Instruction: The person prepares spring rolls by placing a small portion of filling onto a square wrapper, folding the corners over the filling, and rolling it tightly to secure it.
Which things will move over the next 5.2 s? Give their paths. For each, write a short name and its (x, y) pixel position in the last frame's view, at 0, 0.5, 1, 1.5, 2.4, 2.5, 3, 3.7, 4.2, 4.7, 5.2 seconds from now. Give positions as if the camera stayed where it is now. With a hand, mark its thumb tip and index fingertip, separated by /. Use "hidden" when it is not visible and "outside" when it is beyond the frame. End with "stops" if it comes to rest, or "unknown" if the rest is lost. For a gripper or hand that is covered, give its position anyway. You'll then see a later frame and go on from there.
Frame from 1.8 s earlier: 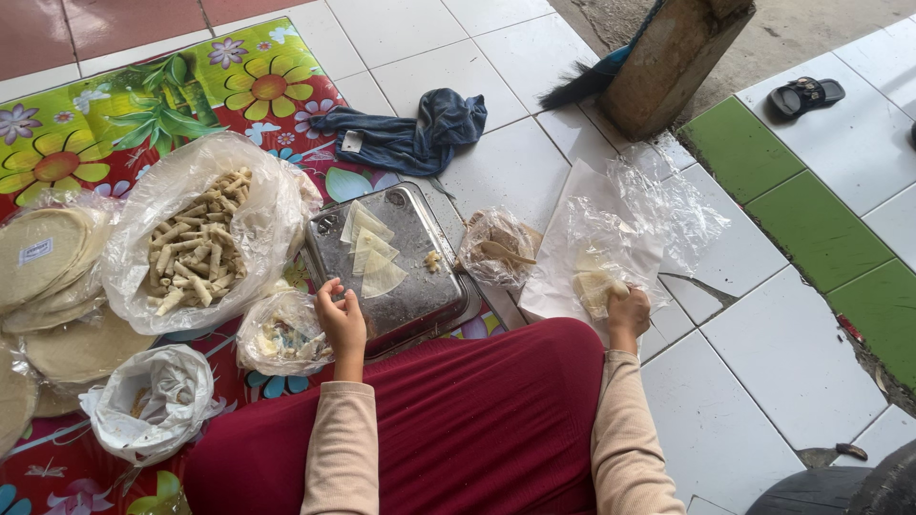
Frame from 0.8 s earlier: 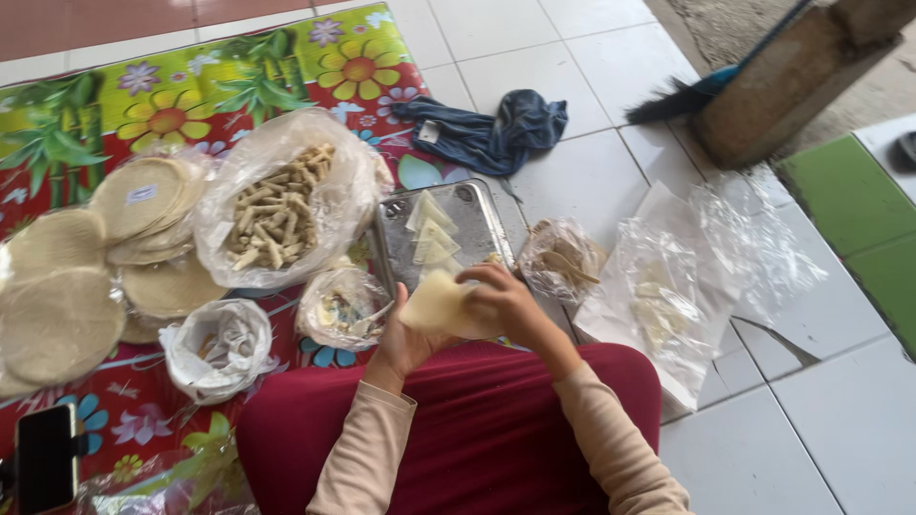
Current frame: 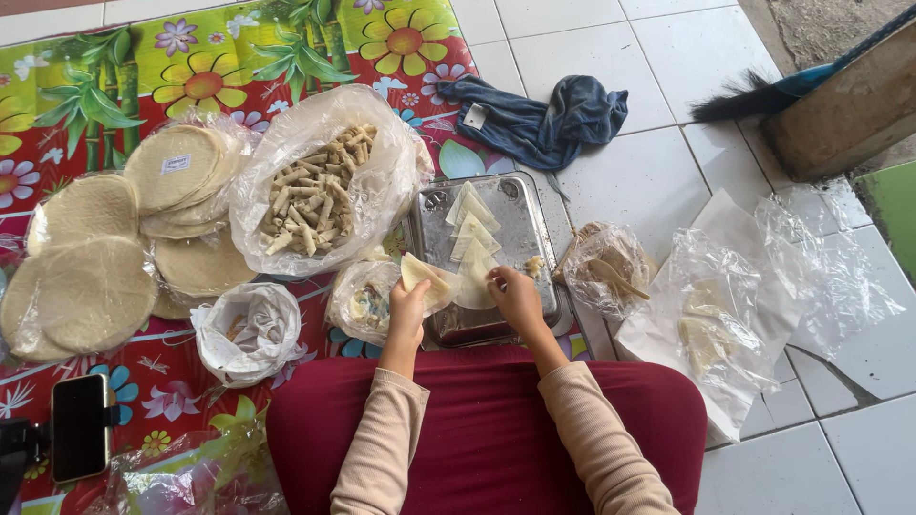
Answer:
stack of triangular wrappers: (428, 282) (446, 285) (445, 285) (417, 278) (414, 268) (408, 262) (420, 255) stops
single triangular wrapper: hidden hidden (462, 281) (476, 284) (488, 294) stops
left hand: (427, 280)/(426, 269) (431, 276)/(444, 270) (436, 276)/(447, 270) (404, 273)/(407, 261) (407, 263)/(407, 259) (400, 258)/(396, 253) (416, 249)/(402, 232) (490, 316)/(465, 263) (489, 317)/(465, 262) (489, 326)/(456, 257) (489, 325)/(456, 257)
right hand: (490, 286)/(491, 276) (487, 272)/(493, 258) (479, 282)/(480, 279) (494, 288)/(493, 284) (545, 285)/(539, 263) (553, 286)/(539, 260) (544, 302)/(527, 291) (523, 299)/(481, 275) (512, 280)/(471, 273) (521, 272)/(472, 271) (503, 244)/(467, 212)

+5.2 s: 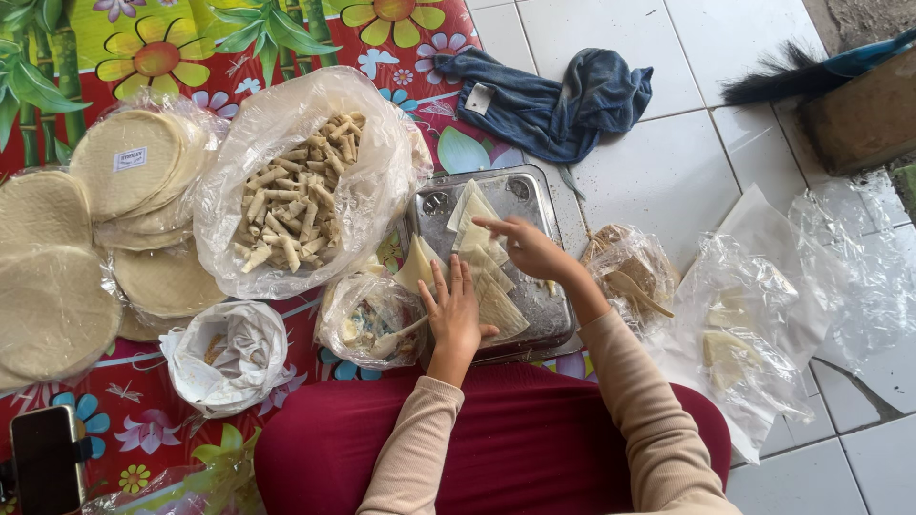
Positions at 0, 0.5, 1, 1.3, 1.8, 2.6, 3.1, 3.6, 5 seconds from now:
right hand: (515, 248)/(474, 214) (522, 237)/(489, 208) (513, 232)/(470, 210) (518, 243)/(474, 224) (514, 249)/(466, 231) (498, 223)/(469, 195) (490, 207)/(474, 177) (509, 190)/(486, 165) (524, 215)/(474, 192)

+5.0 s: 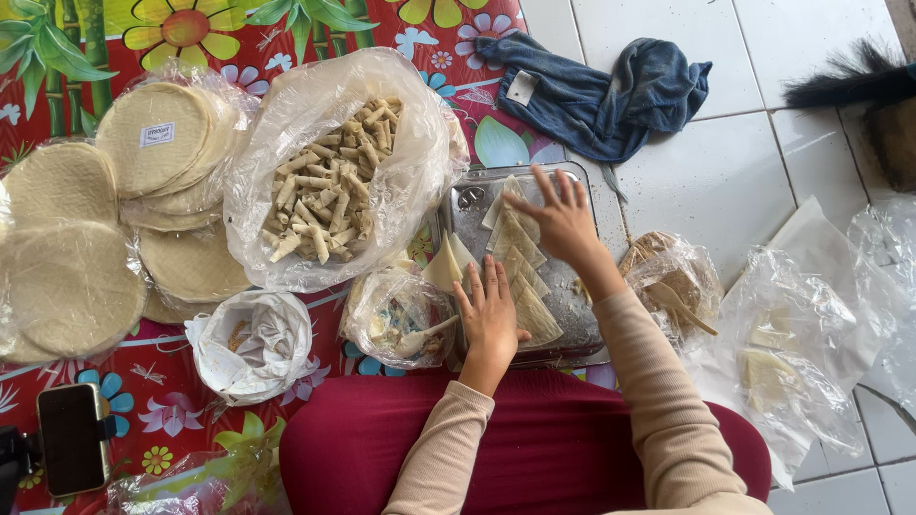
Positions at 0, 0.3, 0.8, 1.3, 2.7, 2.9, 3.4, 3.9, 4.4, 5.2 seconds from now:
right hand: (557, 217)/(506, 190) (551, 191)/(518, 163) (546, 205)/(510, 176) (568, 193)/(537, 157) (565, 267)/(505, 255) (566, 219)/(503, 205) (530, 209)/(498, 188) (573, 315)/(513, 296) (574, 306)/(526, 287) (586, 270)/(560, 237)

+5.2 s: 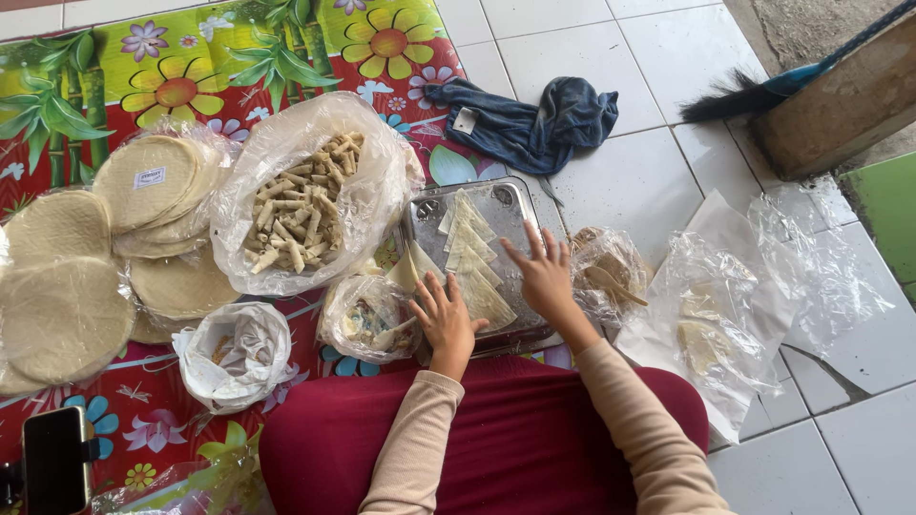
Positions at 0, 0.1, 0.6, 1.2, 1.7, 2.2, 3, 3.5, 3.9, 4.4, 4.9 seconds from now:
right hand: (527, 268)/(501, 241) (547, 287)/(518, 264) (563, 297)/(533, 282) (511, 294)/(475, 268) (521, 287)/(479, 267) (550, 291)/(514, 262) (541, 294)/(512, 281) (510, 268)/(475, 247) (508, 272)/(470, 255) (512, 266)/(478, 238) (508, 268)/(476, 240)

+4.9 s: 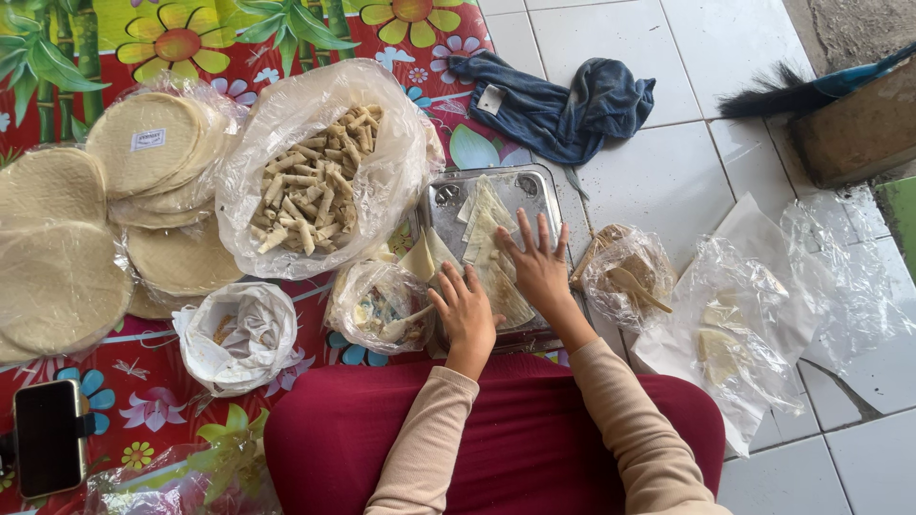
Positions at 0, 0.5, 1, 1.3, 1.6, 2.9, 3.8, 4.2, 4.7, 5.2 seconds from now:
right hand: (528, 259)/(497, 227) (543, 266)/(496, 245) (522, 234)/(477, 214) (532, 233)/(488, 212) (541, 255)/(498, 233) (512, 225)/(472, 199) (516, 203)/(489, 174) (557, 278)/(525, 245) (552, 319)/(561, 308) (643, 285)/(647, 276)

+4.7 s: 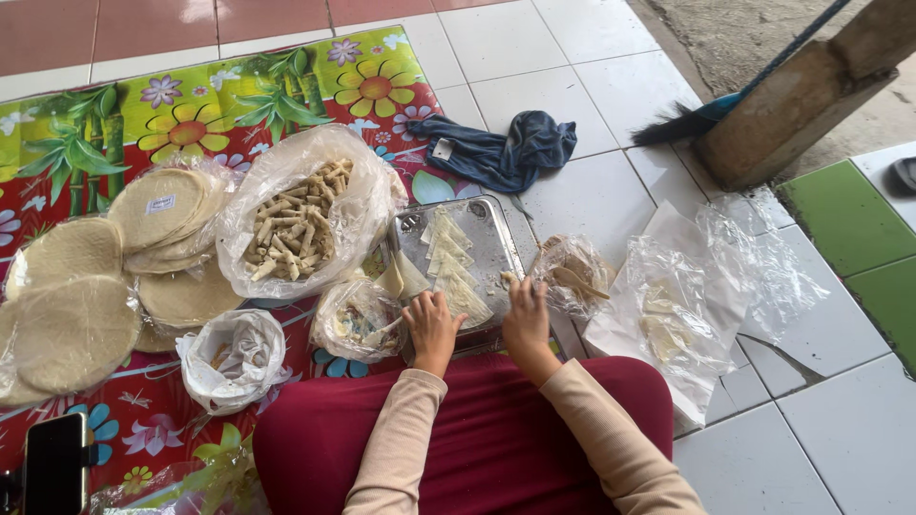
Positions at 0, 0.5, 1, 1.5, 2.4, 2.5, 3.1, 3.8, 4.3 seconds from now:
small plastic bag of brown filling: (572, 272) (572, 272) (572, 272) (569, 264) (567, 254) (567, 254) (567, 256) (563, 254) (566, 264)
small tan spoon: (577, 282) (581, 276) (600, 274) (575, 272) (593, 252) (588, 251) (591, 253) (593, 255) (588, 264)
left hand: (465, 318)/(441, 297) (452, 324)/(435, 310) (451, 318)/(437, 308) (551, 268)/(535, 255) (551, 250)/(529, 246) (542, 252)/(530, 246) (535, 252)/(529, 242) (591, 313)/(597, 285) (474, 285)/(467, 286)
right hand: (516, 319)/(523, 310) (596, 286)/(600, 279) (625, 284)/(627, 290) (578, 275)/(579, 270) (592, 254)/(587, 251) (585, 256)/(580, 256) (591, 264)/(595, 263) (601, 266)/(598, 263) (607, 265)/(600, 264)

